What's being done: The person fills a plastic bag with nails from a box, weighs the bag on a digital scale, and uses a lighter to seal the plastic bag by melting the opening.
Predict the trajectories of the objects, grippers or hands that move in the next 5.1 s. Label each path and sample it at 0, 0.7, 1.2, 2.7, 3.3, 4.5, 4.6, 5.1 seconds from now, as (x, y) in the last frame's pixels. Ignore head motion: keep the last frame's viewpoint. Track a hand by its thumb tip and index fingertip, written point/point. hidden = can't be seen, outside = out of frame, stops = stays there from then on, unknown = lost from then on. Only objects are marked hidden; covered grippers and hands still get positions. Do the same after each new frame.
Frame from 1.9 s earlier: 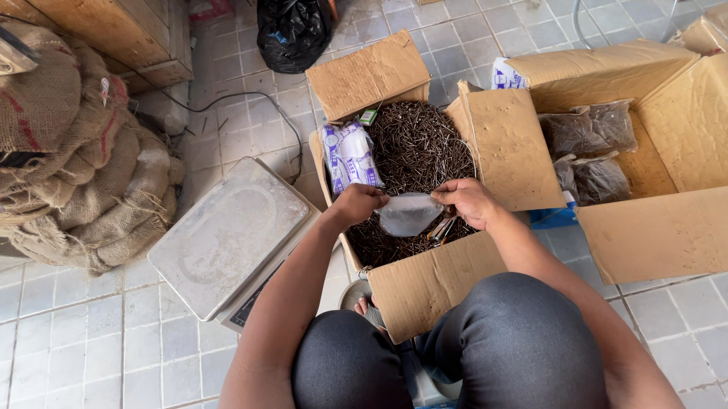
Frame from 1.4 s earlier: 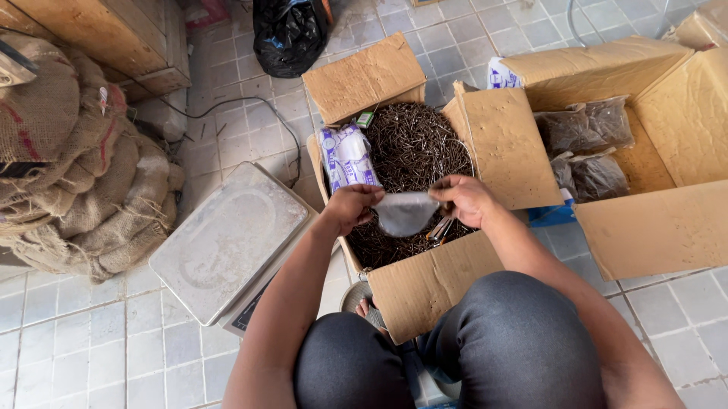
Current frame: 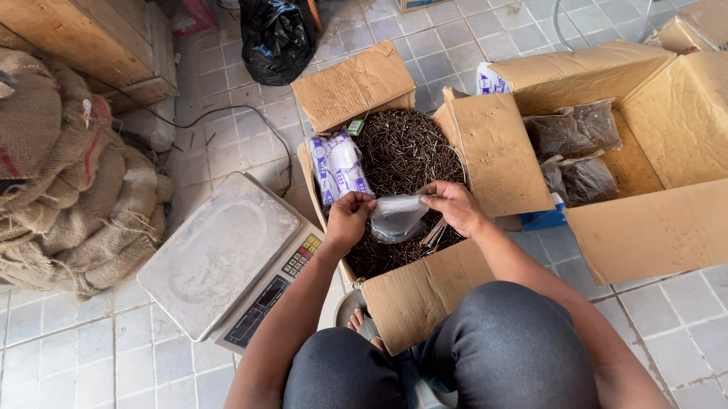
left hand: (375, 203)/(373, 200) (374, 201)/(370, 199) (385, 218)/(377, 206) (383, 220)/(379, 218) (374, 230)/(373, 230) stops
right hand: (420, 198)/(415, 193) (425, 197)/(424, 190) (419, 205)/(416, 198) (418, 209)/(416, 205) (421, 219)/(417, 217) (419, 219)/(417, 215) (420, 219)/(419, 213) (412, 236)/(415, 222)

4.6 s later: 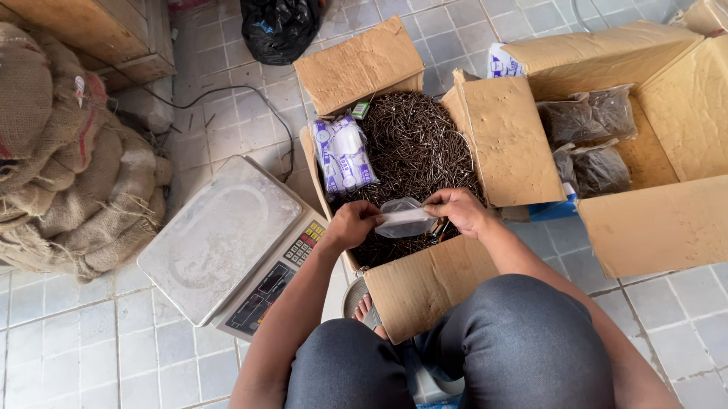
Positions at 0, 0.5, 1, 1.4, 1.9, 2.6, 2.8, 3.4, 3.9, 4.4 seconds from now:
right hand: (425, 208)/(424, 203) (416, 227)/(419, 212) (417, 212)/(420, 208) (422, 217)/(424, 215) (421, 211)/(422, 207) (420, 216)/(426, 212) stops

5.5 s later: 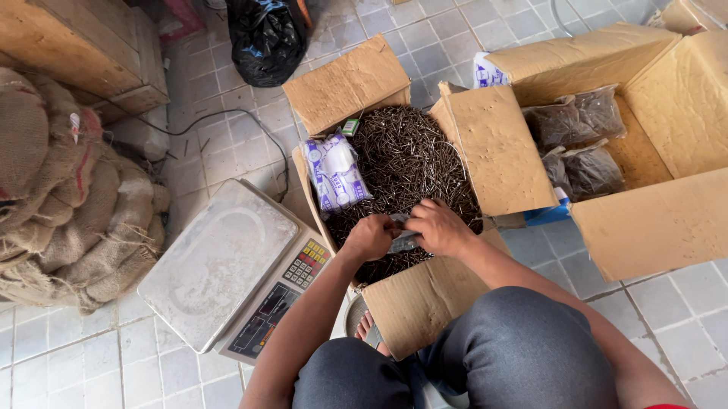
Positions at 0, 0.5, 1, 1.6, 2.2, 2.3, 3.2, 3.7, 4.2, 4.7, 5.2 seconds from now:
metal stapler with orange tips: (437, 239) (437, 239) (437, 239) (438, 233) (428, 196) (426, 197) (425, 209) (437, 209) (410, 224) (413, 222) (425, 223)
left hand: (398, 232)/(395, 232) (395, 238)/(390, 236) (396, 233)/(391, 232) (392, 231)/(391, 229) (392, 227)/(392, 227) (393, 228)/(387, 219) (396, 227)/(397, 226) (395, 224)/(398, 227) (395, 226)/(399, 225) (384, 226)/(382, 224) (384, 251)/(380, 249)
right hand: (411, 239)/(414, 233) (410, 229)/(414, 232) (434, 207)/(428, 205) (457, 228)/(454, 222) (418, 210)/(419, 198) (416, 214)/(416, 201) (414, 226)/(416, 207) (449, 221)/(438, 206) (421, 229)/(409, 212) (421, 229)/(414, 219) (419, 242)/(419, 229)

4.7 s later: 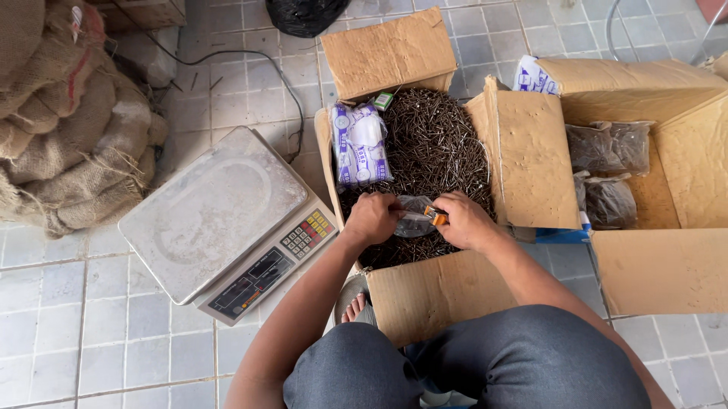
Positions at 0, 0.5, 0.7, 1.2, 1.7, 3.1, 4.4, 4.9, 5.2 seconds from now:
metal stapler with orange tips: (436, 215) (446, 218) (443, 225) (437, 230) (428, 232) (436, 223) (452, 207) (440, 210) (436, 206)
left hand: (402, 213)/(399, 210) (397, 238)/(390, 235) (395, 253)/(392, 245) (391, 221)/(395, 227) (397, 238)/(394, 235) (412, 224)/(406, 219) (421, 218)/(417, 212) stops
right hand: (439, 224)/(434, 212) (433, 236)/(435, 223) (432, 247)/(434, 235) (439, 235)/(430, 222) (431, 235)/(431, 227) (442, 225)/(436, 219) (461, 219)/(447, 192) (460, 218)/(443, 200) (453, 214)/(442, 195)

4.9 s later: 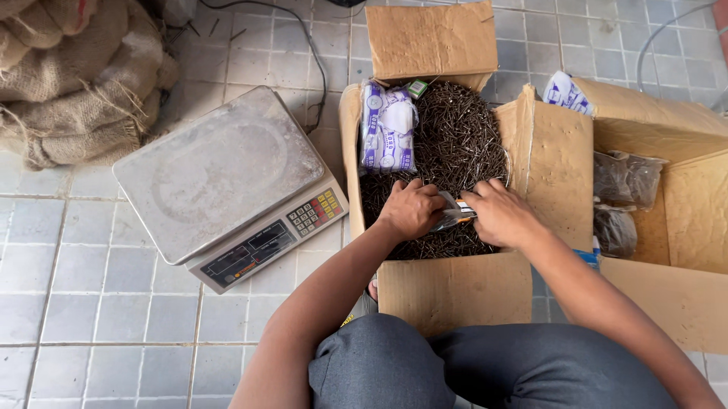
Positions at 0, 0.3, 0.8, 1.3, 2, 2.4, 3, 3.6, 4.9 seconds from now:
metal stapler with orange tips: (462, 210) (463, 205) (456, 217) (452, 217) (447, 215) (456, 216) (457, 216) (460, 212) (458, 210)
right hand: (481, 222)/(466, 200) (478, 217)/(468, 195) (471, 225)/(455, 208) (468, 224)/(453, 213) (463, 223)/(451, 210) (451, 232)/(451, 208) (449, 227)/(456, 204) (448, 223)/(454, 204) (453, 218)/(456, 208)

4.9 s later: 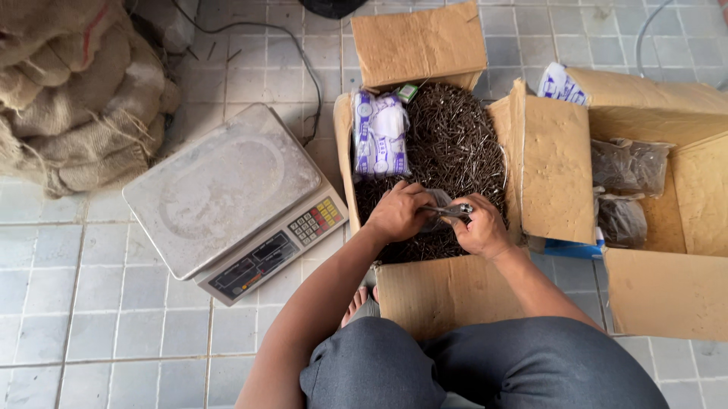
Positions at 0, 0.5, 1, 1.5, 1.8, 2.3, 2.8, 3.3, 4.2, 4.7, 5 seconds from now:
clear plastic bag of nails: (435, 211) (427, 212) (425, 212) (420, 210) (417, 209) (411, 212) (411, 212) (433, 206) (430, 207) (433, 207) (436, 204)
metal stapler with orange tips: (454, 210) (442, 209) (438, 206) (440, 201) (433, 205) (417, 198) (416, 195) (474, 176) hidden hidden hidden
left hand: (432, 214)/(429, 209) (425, 209)/(427, 203) (424, 206)/(425, 202) (411, 206)/(414, 201) (405, 205)/(407, 202) (405, 200)/(409, 200) (404, 202)/(408, 202) (425, 227)/(429, 186) (423, 226)/(428, 186) (422, 223)/(432, 185) (417, 222)/(425, 191)
right hand: (450, 218)/(452, 208) (435, 221)/(438, 201) (434, 214)/(434, 200) (435, 210)/(436, 199) (427, 214)/(425, 194) (415, 211)/(413, 195) (415, 207)/(414, 197) (460, 194)/(477, 192) (430, 232)/(435, 186) (434, 230)/(438, 188) (441, 224)/(438, 199)

